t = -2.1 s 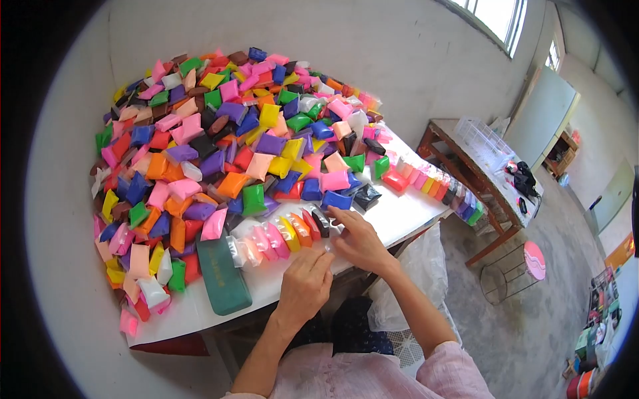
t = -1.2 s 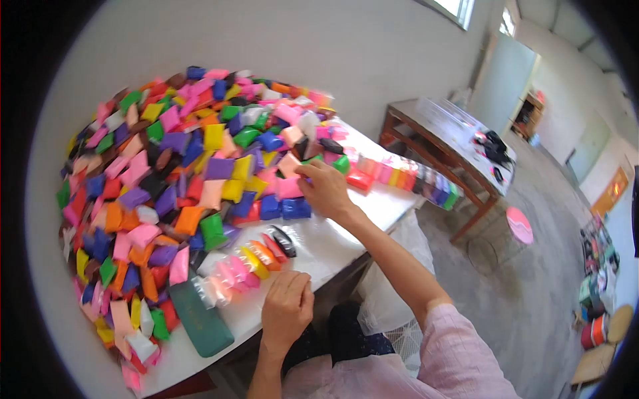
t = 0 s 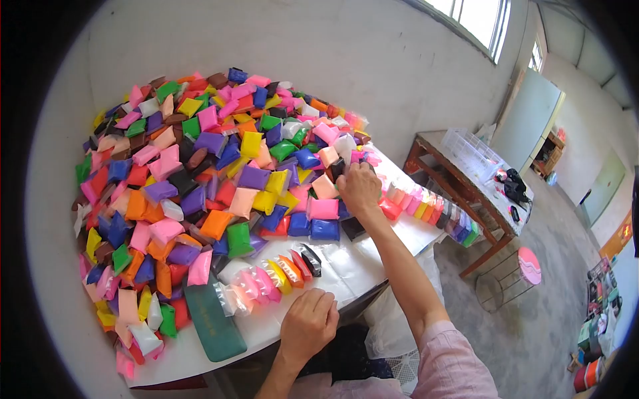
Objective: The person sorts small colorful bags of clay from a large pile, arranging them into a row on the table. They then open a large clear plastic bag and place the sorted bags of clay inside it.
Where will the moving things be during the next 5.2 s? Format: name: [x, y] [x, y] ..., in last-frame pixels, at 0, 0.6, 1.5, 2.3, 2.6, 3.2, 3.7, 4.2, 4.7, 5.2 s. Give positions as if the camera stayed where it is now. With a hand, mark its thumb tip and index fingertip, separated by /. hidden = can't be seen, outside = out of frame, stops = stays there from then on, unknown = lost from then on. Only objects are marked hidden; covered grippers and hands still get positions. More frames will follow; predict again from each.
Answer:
brown clay packet: [353, 216] [360, 266] [347, 288] [354, 291] [353, 268] [320, 251] stops
left hand: [333, 306]/[331, 302] [334, 305]/[328, 283] [337, 306]/[332, 303] [341, 317]/[340, 313] [335, 312]/[333, 302] [302, 320]/[307, 310] [312, 313]/[317, 303] [313, 313]/[317, 304] stops
right hand: [340, 175]/[352, 172] [379, 255]/[376, 253] [353, 306]/[362, 304] [345, 303]/[365, 287] [353, 275]/[357, 255] [333, 263]/[317, 239] [334, 263]/[323, 236] [344, 263]/[332, 238] [348, 198]/[345, 192] [295, 190]/[301, 178]

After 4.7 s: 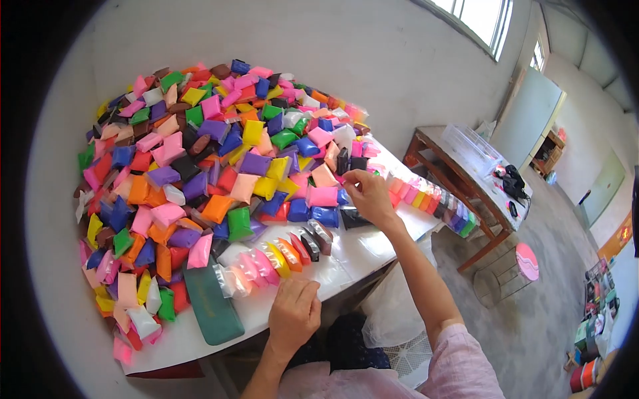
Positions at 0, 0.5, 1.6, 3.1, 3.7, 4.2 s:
purple clay packet: [292, 160] [292, 160] [339, 280] [338, 227] [330, 230] [332, 230]
left hand: [314, 297]/[316, 285] [314, 298]/[317, 286] [336, 301]/[328, 297] [323, 294]/[327, 278] [323, 287]/[330, 273] [315, 290]/[322, 274]
right hand: [347, 185]/[344, 179] [295, 176]/[302, 165] [351, 297]/[358, 293] [343, 238]/[339, 219] [337, 245]/[340, 227] [340, 249]/[342, 224]

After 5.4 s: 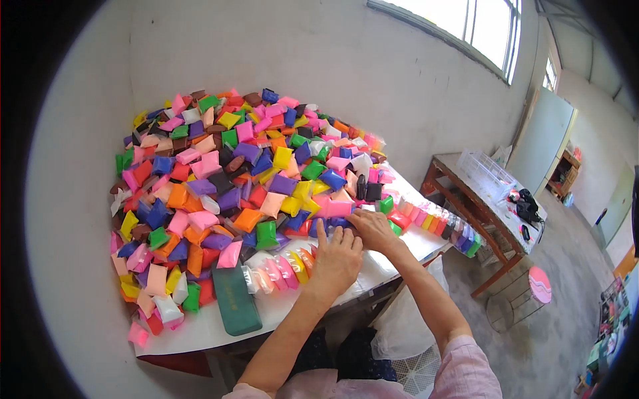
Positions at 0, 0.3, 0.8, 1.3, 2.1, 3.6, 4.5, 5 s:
blue clay packet: [339, 222] [366, 207] [373, 279] [375, 284] [378, 272] [391, 280] [358, 238] [358, 244]
left hand: [360, 253]/[353, 241] [364, 254]/[359, 240] [369, 302]/[362, 288] [368, 297]/[364, 285] [365, 285]/[362, 282] [372, 290]/[372, 288] [353, 256]/[348, 226] [353, 258]/[354, 220]
right hand: [350, 232]/[347, 219] [370, 214]/[368, 213] [384, 277]/[380, 274] [395, 271]/[383, 282] [384, 278]/[390, 277] [396, 283]/[390, 281] [364, 251]/[361, 227] [363, 258]/[359, 232]

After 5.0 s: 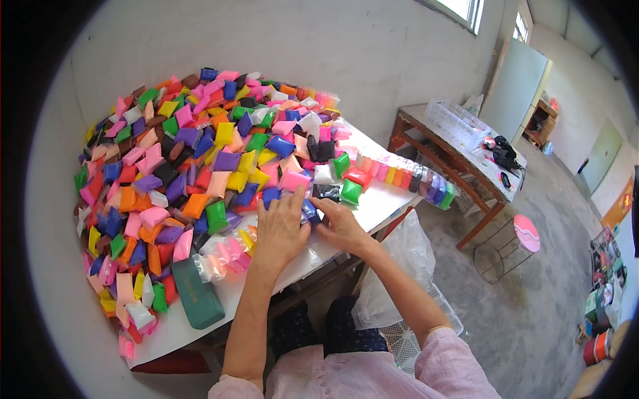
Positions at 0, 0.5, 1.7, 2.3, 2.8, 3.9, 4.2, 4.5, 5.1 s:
green clay packet: [350, 193] [350, 193] [345, 202] [326, 250] [326, 252] [334, 264] [339, 255] [347, 226] [321, 204]
left hand: [306, 227]/[299, 185] [308, 264]/[313, 247] [313, 265]/[308, 254] [317, 266]/[310, 263] [317, 265]/[312, 264] [321, 287]/[319, 284] [324, 282]/[322, 278] [310, 273]/[307, 271] [306, 266]/[304, 264]
right hand: [318, 225]/[309, 197] [318, 230]/[312, 201] [350, 182]/[356, 194] [333, 228]/[341, 241] [333, 267]/[341, 265] [338, 272]/[347, 262] [328, 270]/[342, 254] [347, 241]/[348, 217] [330, 212]/[320, 191]

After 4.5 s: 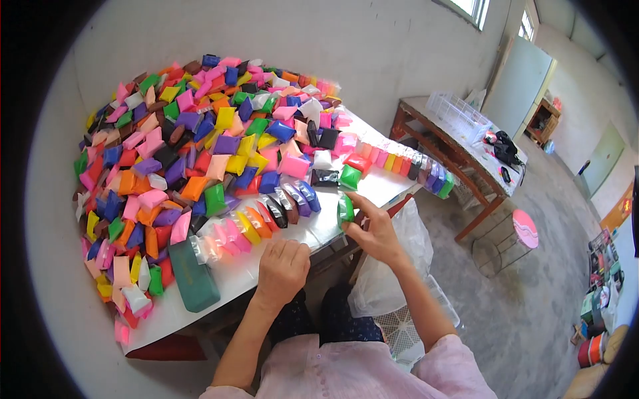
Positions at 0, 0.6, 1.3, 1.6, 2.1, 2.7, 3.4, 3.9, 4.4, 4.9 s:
green clay packet: [345, 209] [320, 188] stops
large whitish plastic bag: [402, 251] [402, 251] [402, 251] [402, 251] [402, 251] [408, 254] [395, 263] [404, 255] [403, 263] [402, 262]
clear plastic bag: hidden hidden hidden hidden hidden hidden hidden hidden [431, 242] [466, 258]
left hand: [307, 256]/[304, 253] [303, 249]/[301, 247] [306, 248]/[302, 245] [303, 251]/[301, 249] [373, 282]/[364, 267] [372, 291]/[369, 293] [354, 317]/[352, 317] [359, 306]/[357, 305] [362, 304]/[356, 304] [372, 280]/[359, 270]
right hand: [345, 224]/[347, 200] [329, 196]/[319, 175] [332, 200]/[324, 175] [368, 207]/[365, 184] [400, 299]/[399, 293] [387, 263]/[388, 262] [399, 244]/[401, 234] [414, 232]/[414, 229] [453, 228]/[454, 234] [485, 284]/[500, 276]

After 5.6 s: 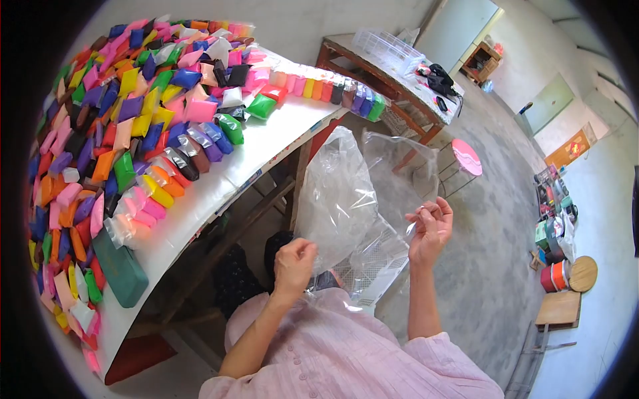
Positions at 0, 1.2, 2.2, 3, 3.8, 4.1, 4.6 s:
clear plastic bag: [364, 239] [301, 230] [318, 240] [302, 253] [302, 286] [286, 277] [282, 272]
clear plastic bag: [401, 180] [377, 212] [413, 199] [414, 216] [360, 185] stops
left hand: [313, 245]/[312, 247] [267, 263]/[274, 264] [305, 204]/[303, 204] [258, 234]/[258, 237] [252, 284]/[254, 281] [242, 277]/[246, 274] [234, 267]/[238, 265]
right hand: [425, 211]/[438, 198] [414, 196]/[414, 192] [436, 207]/[430, 204] [460, 213]/[458, 208] [332, 200]/[329, 190] [346, 205]/[342, 187] [348, 234]/[358, 213]

